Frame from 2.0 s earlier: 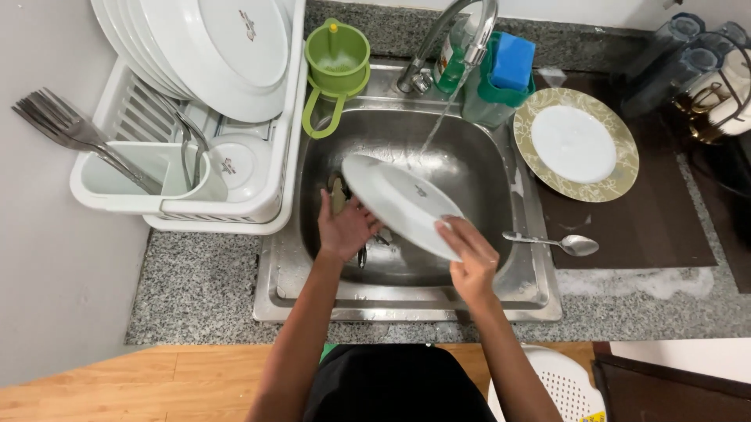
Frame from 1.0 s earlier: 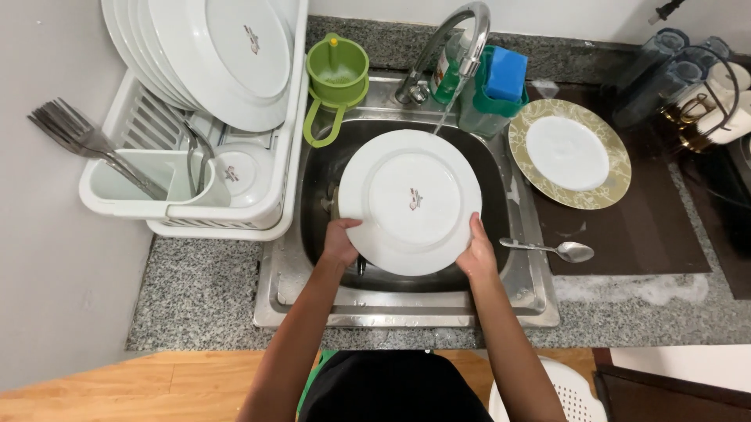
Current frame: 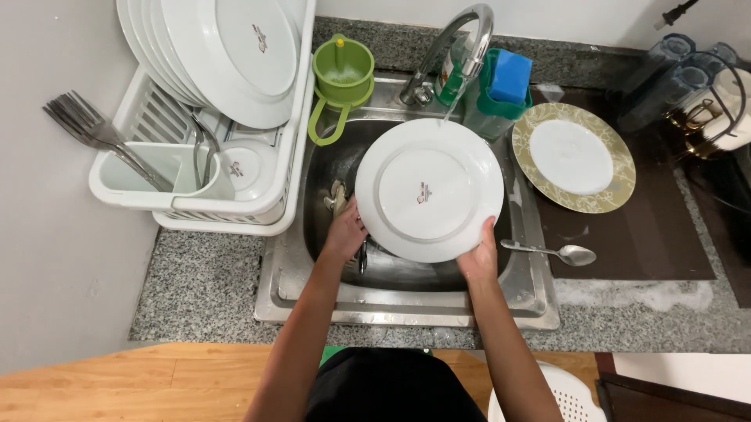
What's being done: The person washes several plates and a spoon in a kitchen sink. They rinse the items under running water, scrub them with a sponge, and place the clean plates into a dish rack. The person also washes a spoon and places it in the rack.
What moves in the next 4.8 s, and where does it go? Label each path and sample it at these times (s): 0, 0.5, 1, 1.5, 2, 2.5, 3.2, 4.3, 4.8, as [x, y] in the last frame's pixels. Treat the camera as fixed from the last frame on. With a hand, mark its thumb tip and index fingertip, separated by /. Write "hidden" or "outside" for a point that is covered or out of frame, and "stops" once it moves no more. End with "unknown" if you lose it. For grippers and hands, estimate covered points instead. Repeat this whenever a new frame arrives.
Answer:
white plate with olive patterned rim: [429, 190] [429, 193] [420, 200] [428, 189] [429, 189] [419, 207] [424, 191] stops
left hand: [356, 201]/[357, 190] [355, 201]/[358, 195] [356, 201]/[359, 186] [354, 201]/[355, 188] [352, 201]/[353, 188] [361, 200]/[359, 188] [354, 202]/[355, 191] [342, 190]/[357, 183] [330, 190]/[382, 198]
right hand: [496, 211]/[476, 197] [494, 211]/[476, 199] [481, 221]/[460, 218] [481, 210]/[460, 197] [496, 209]/[468, 194] [474, 218]/[462, 219] [487, 210]/[464, 200] [475, 210]/[466, 210] [444, 226]/[454, 227]

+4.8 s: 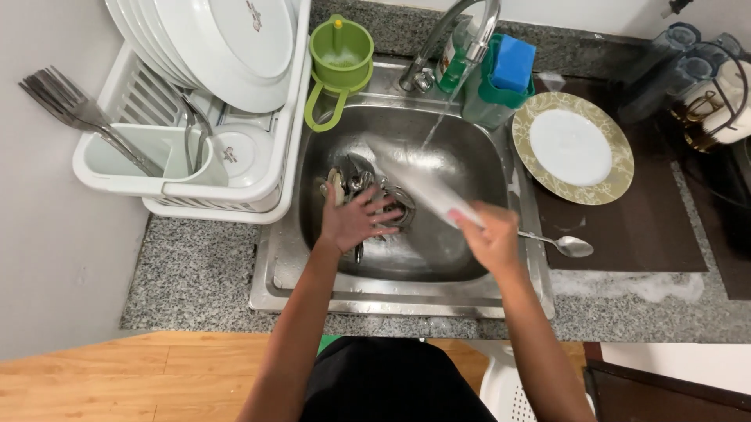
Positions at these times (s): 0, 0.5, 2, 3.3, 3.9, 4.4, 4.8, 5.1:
white plate with olive patterned rim: [422, 184] [410, 201] [410, 181] [415, 184] [418, 185] [415, 196] [430, 176] [411, 181]
left hand: [328, 179]/[381, 187] [333, 178]/[360, 176] [345, 189]/[345, 170] [352, 186]/[358, 178] [356, 197]/[352, 198] [360, 205]/[353, 206] [372, 207]/[374, 213] [365, 198]/[375, 195]
right hand: [445, 217]/[455, 219] [413, 255]/[400, 248] [457, 203]/[443, 199] [460, 208]/[449, 206] [463, 205]/[465, 203] [455, 204]/[462, 206] [470, 190]/[470, 195] [440, 210]/[441, 200]

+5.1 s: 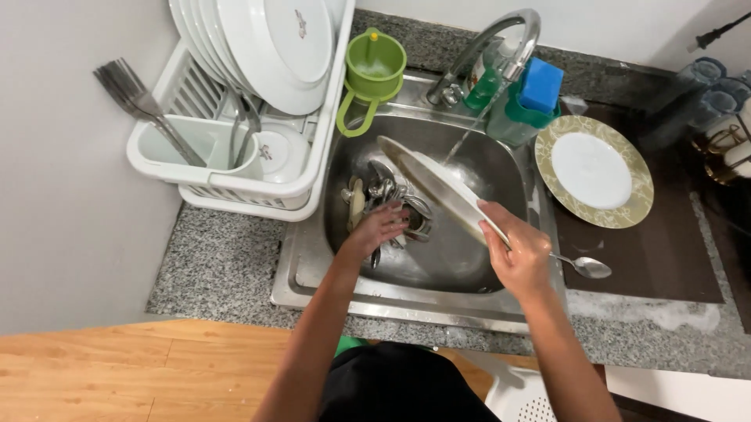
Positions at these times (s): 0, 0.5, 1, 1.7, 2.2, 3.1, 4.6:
white plate with olive patterned rim: [444, 191] [487, 133] outside outside [282, 12] [291, 28] [291, 28]
white plate with olive patterned rim: [594, 171] [594, 171] [594, 171] [594, 171] [594, 171] [596, 169] [442, 187]
left hand: [393, 205]/[401, 203] [397, 216]/[398, 207] [389, 212]/[395, 209] [381, 205]/[387, 201] [393, 216]/[394, 213] [386, 201]/[390, 201] [355, 188]/[382, 185]
right hand: [480, 220]/[481, 211] [532, 161]/[534, 172] outside outside outside [599, 208]/[624, 199] [480, 212]/[481, 213]

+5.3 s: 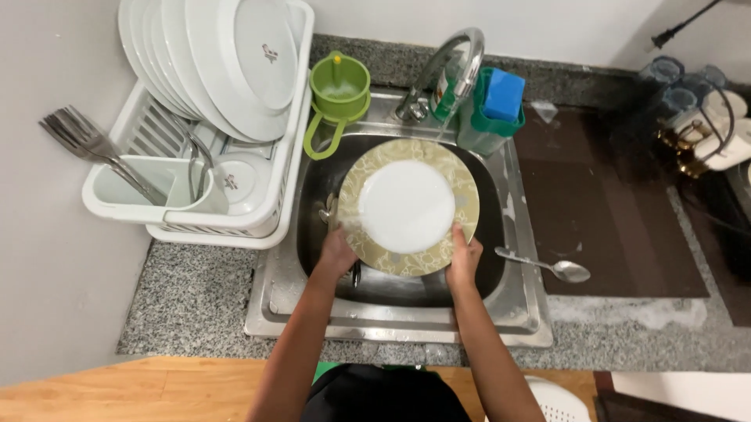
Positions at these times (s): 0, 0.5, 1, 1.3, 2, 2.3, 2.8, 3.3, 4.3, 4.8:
white plate with olive patterned rim: [407, 207] [406, 203] [412, 210] [414, 210] [415, 211] [415, 203] [422, 199] [424, 204] [413, 202] [408, 219]
left hand: [342, 220]/[359, 221] [343, 212]/[355, 201] [350, 224]/[352, 220] [357, 212]/[359, 208] [351, 216]/[356, 219] [352, 213]/[361, 206] [346, 214]/[356, 208] [344, 217]/[357, 218] [354, 222]/[342, 211] [345, 158]/[369, 163]
right hand: [454, 218]/[451, 219] [460, 223]/[446, 226] [469, 221]/[456, 224] [465, 222]/[458, 232] [467, 225]/[458, 230] [460, 226]/[449, 228] [468, 224]/[463, 223] [472, 223]/[466, 222] [447, 226]/[454, 227] [444, 269]/[428, 240]

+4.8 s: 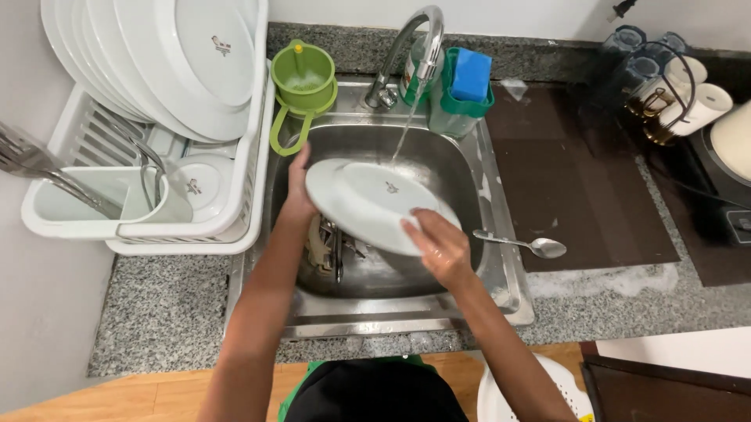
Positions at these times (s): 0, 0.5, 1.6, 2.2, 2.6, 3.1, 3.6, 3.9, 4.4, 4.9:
white plate with olive patterned rim: [383, 206] [382, 177] [420, 169] [393, 189] [390, 193] [421, 169] [416, 177] [421, 165] [439, 158] [397, 173]
left hand: [314, 149]/[339, 153] [321, 166]/[330, 157] [363, 129]/[371, 137] [332, 174]/[333, 187] [332, 177]/[328, 190] [381, 131]/[371, 137] [355, 145]/[359, 163] [368, 123]/[367, 139] [397, 98]/[397, 114] [331, 140]/[339, 149]
right hand: [419, 254]/[402, 226] [464, 213]/[450, 203] [468, 204]/[450, 201] [457, 204]/[441, 200] [453, 206]/[437, 204] [467, 198]/[449, 193] [464, 195]/[448, 184] [463, 192]/[446, 183] [473, 195]/[452, 189] [441, 196]/[433, 191]

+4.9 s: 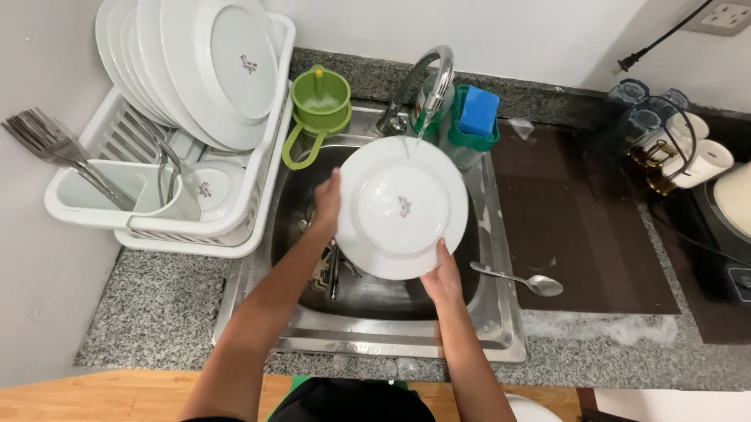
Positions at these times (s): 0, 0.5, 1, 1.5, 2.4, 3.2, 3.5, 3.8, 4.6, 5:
white plate with olive patterned rim: [400, 207] [376, 226] [379, 219] [387, 217] [391, 225] stops
left hand: [339, 171]/[347, 179] [306, 209]/[319, 219] [321, 209]/[323, 211] [330, 208]/[338, 212] [326, 229]/[329, 235] [336, 221]/[335, 219] [335, 222]/[338, 219] [338, 222]/[341, 219] [350, 228]/[340, 220] [352, 227]/[340, 220]
right hand: [441, 235]/[434, 228] [437, 241]/[430, 241] [432, 225]/[431, 224] [439, 231]/[436, 229] [439, 226]/[440, 229] [451, 228]/[449, 232] stops

